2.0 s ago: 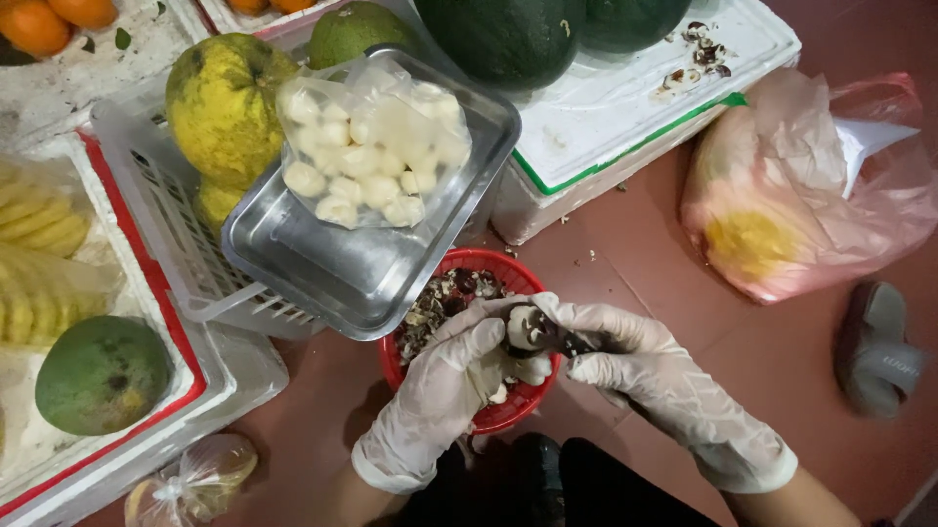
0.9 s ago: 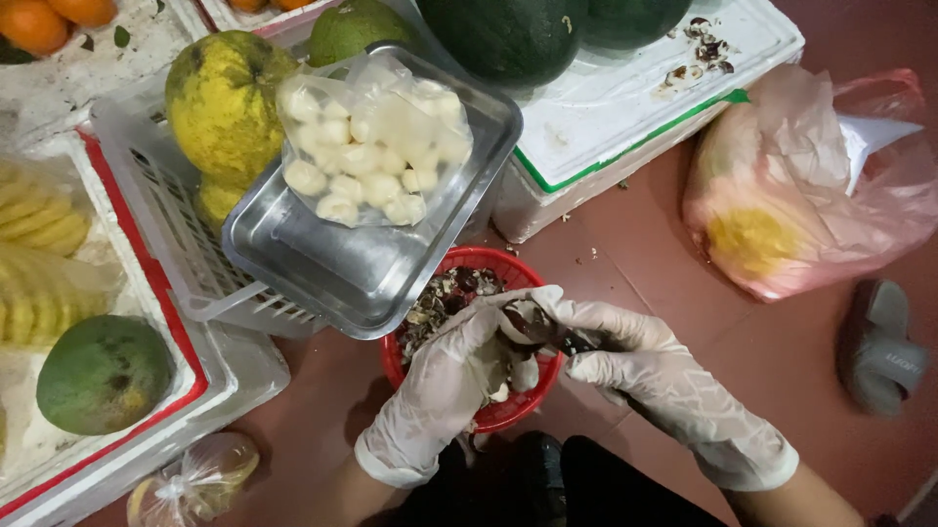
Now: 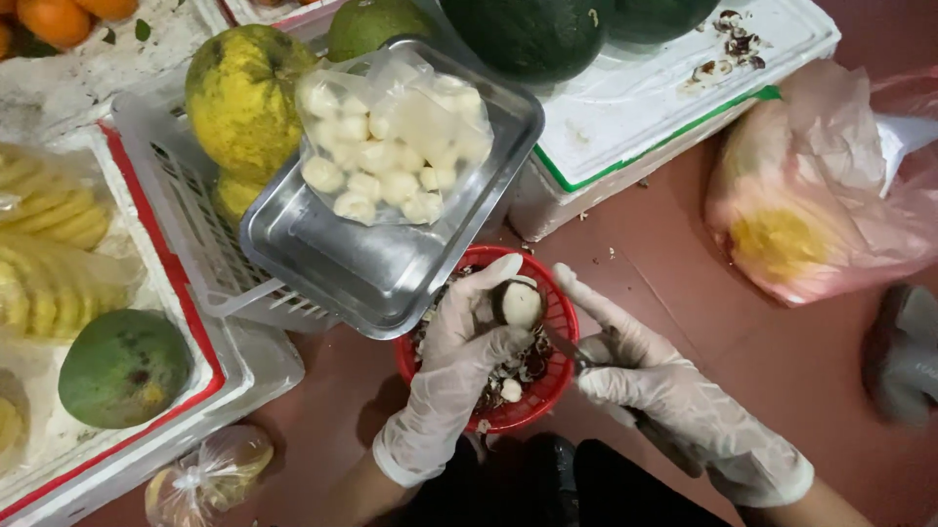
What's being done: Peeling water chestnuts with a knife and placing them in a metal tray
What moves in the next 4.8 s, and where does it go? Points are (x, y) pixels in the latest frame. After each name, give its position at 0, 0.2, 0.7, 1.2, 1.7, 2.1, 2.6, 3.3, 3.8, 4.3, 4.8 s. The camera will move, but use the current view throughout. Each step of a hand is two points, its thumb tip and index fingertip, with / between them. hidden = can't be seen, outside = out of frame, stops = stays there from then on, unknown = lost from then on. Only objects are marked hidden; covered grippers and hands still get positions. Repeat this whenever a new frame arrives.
water chestnut: (519, 303) (522, 310) (530, 321) (526, 311) (530, 318) (535, 322) (536, 329) (538, 316) (534, 308) (539, 317) (539, 318)
dark-bladed knife: (608, 382) (609, 377) (609, 358) (604, 361) (608, 352) stops
left hand: (524, 335)/(511, 264) (531, 343)/(512, 272) (548, 361)/(527, 280) (516, 332)/(529, 269) (518, 332)/(543, 279) (514, 324)/(556, 284) (507, 306)/(558, 297) (534, 316)/(559, 282) (531, 314)/(544, 274) (531, 314)/(550, 284) (536, 312)/(563, 271)
right hand: (581, 376)/(561, 274) (577, 373)/(555, 278) (565, 377)/(549, 299) (585, 374)/(564, 279) (573, 377)/(558, 303) (580, 378)/(558, 307) (584, 377)/(568, 313) (590, 376)/(572, 311) (578, 367)/(566, 301) (587, 373)/(569, 313) (584, 363)/(571, 312)

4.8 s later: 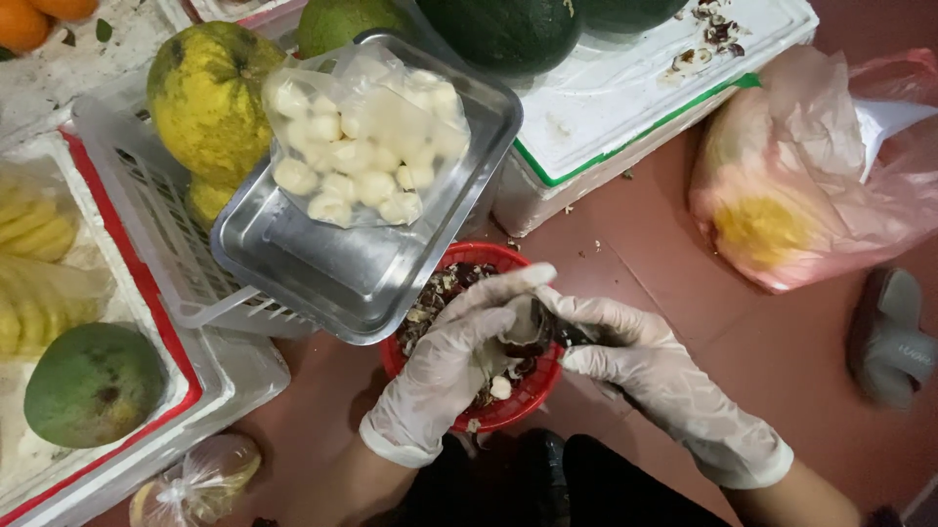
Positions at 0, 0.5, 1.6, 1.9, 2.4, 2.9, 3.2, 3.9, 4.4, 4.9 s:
dark-bladed knife: (586, 347) (591, 341) (599, 364) (602, 367) (591, 348) (600, 364) (612, 378) (591, 345) (586, 344) (615, 381)
left hand: (517, 313)/(544, 270) (516, 310)/(524, 285) (523, 332)/(541, 281) (523, 343)/(549, 285) (524, 331)/(533, 280) (528, 340)/(543, 281) (526, 338)/(545, 279) (528, 339)/(538, 268) (533, 341)/(537, 282) (542, 344)/(536, 285)
right hand: (569, 362)/(555, 311) (547, 362)/(548, 294) (569, 366)/(551, 306) (569, 367)/(551, 317) (556, 368)/(542, 297) (561, 362)/(544, 309) (573, 360)/(544, 305) (562, 363)/(548, 307) (561, 361)/(545, 305) (557, 352)/(553, 311)

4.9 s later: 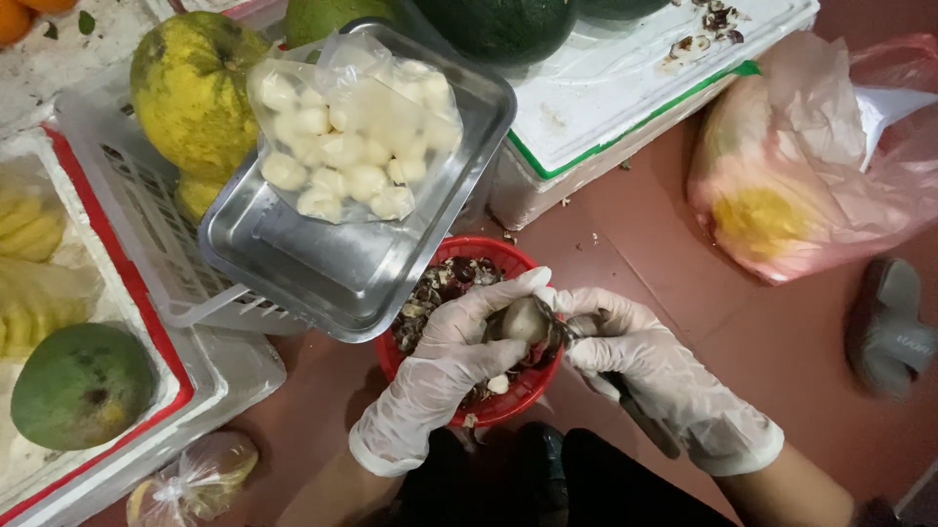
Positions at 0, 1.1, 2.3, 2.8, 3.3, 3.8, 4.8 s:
dark-bladed knife: (611, 378) (583, 349) (609, 378) (598, 372) (607, 376) (581, 351) (582, 358)
left hand: (537, 341)/(532, 281) (521, 335)/(529, 270) (527, 344)/(536, 280) (521, 344)/(525, 269) (534, 351)/(524, 254) (526, 321)/(534, 271) (529, 326)/(531, 272)
right hand: (553, 349)/(549, 307) (561, 374)/(540, 296) (581, 355)/(562, 298) (557, 373)/(544, 289) (569, 356)/(559, 300) (552, 371)/(539, 295) (554, 369)/(538, 295)

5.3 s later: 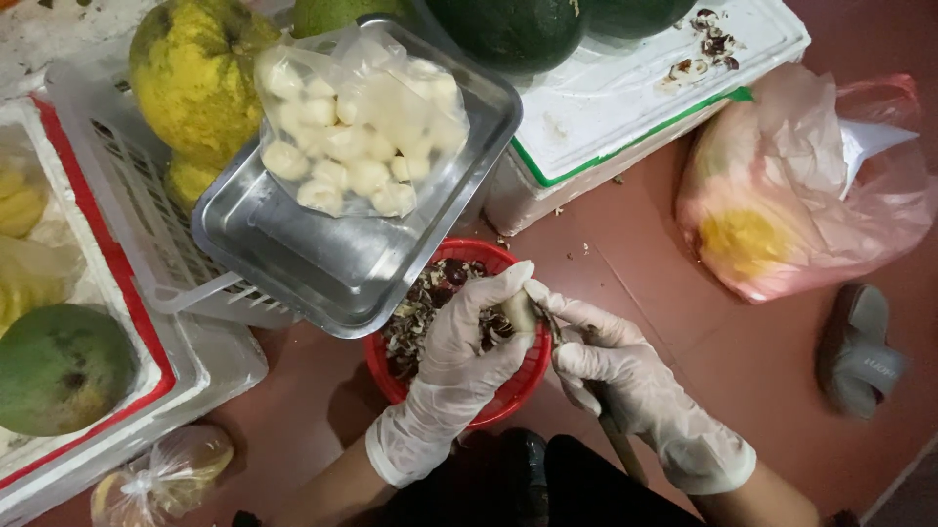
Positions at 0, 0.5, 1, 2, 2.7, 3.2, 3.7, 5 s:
water chestnut: (516, 310) (511, 310) (506, 307) (507, 307) (514, 311) (508, 306) (507, 308) (498, 304)
dark-bladed knife: (591, 389) (591, 383) (566, 362) (569, 368) (591, 378) (590, 391) (568, 361) (573, 371)
left hand: (532, 337)/(524, 269) (512, 327)/(518, 272) (521, 338)/(511, 272) (515, 332)/(513, 270) (522, 339)/(515, 271) (514, 331)/(507, 266) (512, 336)/(515, 274) (512, 327)/(505, 270)
right hand: (565, 359)/(542, 297) (574, 351)/(523, 294) (531, 376)/(525, 291) (541, 378)/(532, 295) (579, 346)/(536, 299) (558, 363)/(539, 280) (537, 376)/(527, 297) (542, 373)/(543, 272)

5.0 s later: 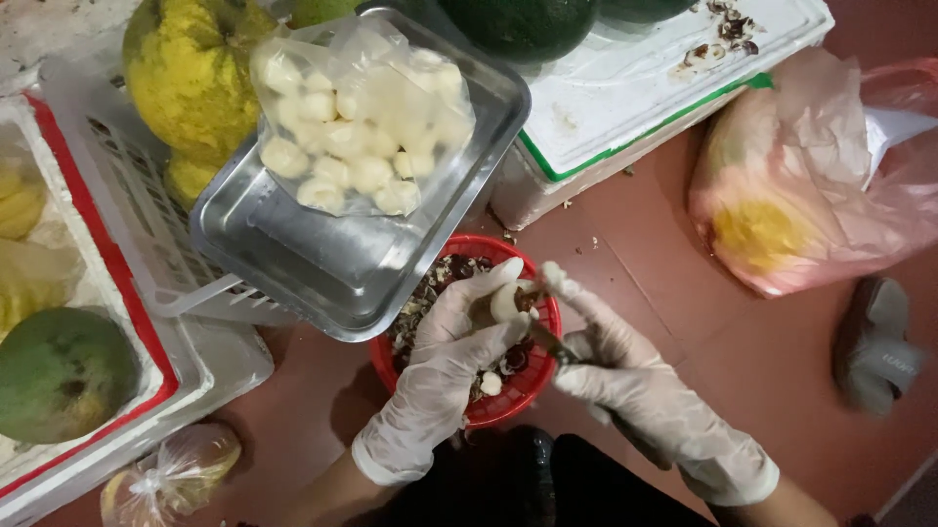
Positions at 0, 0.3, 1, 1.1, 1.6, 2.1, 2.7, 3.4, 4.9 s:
water chestnut: (506, 305) (513, 308) (514, 307) (513, 309) (513, 313) (520, 317) (527, 318) (515, 315) (503, 305)
dark-bladed knife: (583, 375) (572, 364) (581, 369) (577, 363) (574, 367) (581, 371) (596, 388) (607, 401) (619, 390)
left hand: (520, 329)/(512, 269) (522, 337)/(515, 277) (518, 333)/(519, 266) (518, 328)/(529, 276) (520, 340)/(519, 280) (526, 345)/(523, 280) (532, 349)/(529, 274) (521, 322)/(523, 275) (505, 323)/(506, 264)
right hand: (551, 377)/(552, 271) (546, 380)/(537, 289) (554, 378)/(545, 300) (552, 381)/(540, 296) (551, 390)/(541, 305) (550, 387)/(533, 302) (554, 373)/(543, 312) (574, 381)/(540, 320) (577, 359)/(554, 321)

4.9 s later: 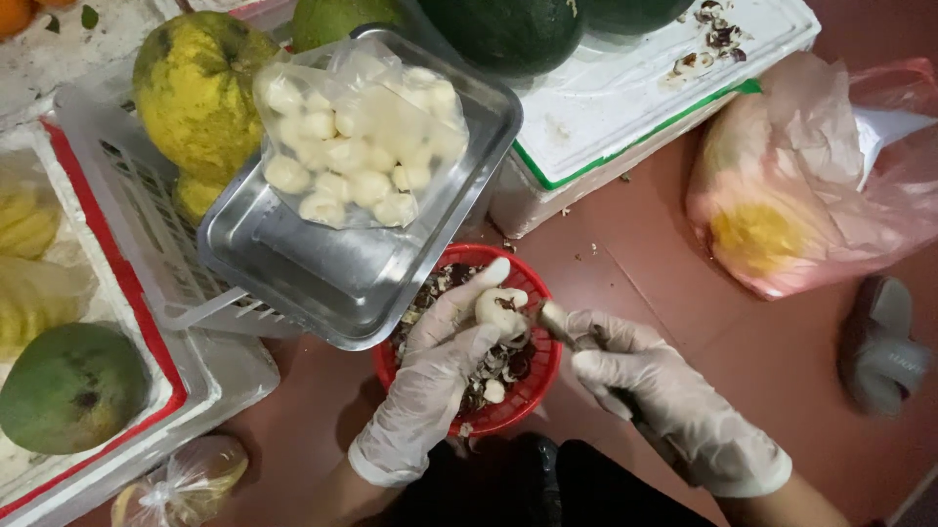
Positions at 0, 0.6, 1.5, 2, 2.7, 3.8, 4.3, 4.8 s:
water chestnut: (498, 312) (503, 318) (508, 320) (508, 319) (514, 326) (518, 326) (523, 330) (508, 312)
dark-bladed knife: (614, 392) (585, 384) (586, 378) (578, 374) (604, 401) (608, 402) (599, 392) (622, 382)
left hand: (500, 329)/(501, 272) (495, 326)/(512, 283) (504, 324)/(519, 292) (507, 326)/(521, 290) (515, 327)/(526, 299) (514, 335)/(522, 291) (528, 354)/(523, 305) (496, 331)/(510, 272)
right hand: (571, 363)/(550, 326) (552, 384)/(530, 317) (550, 387)/(526, 310) (551, 380)/(537, 326) (550, 378)/(526, 306) (572, 378)/(543, 316) (557, 363)/(538, 312) (588, 344)/(559, 292)

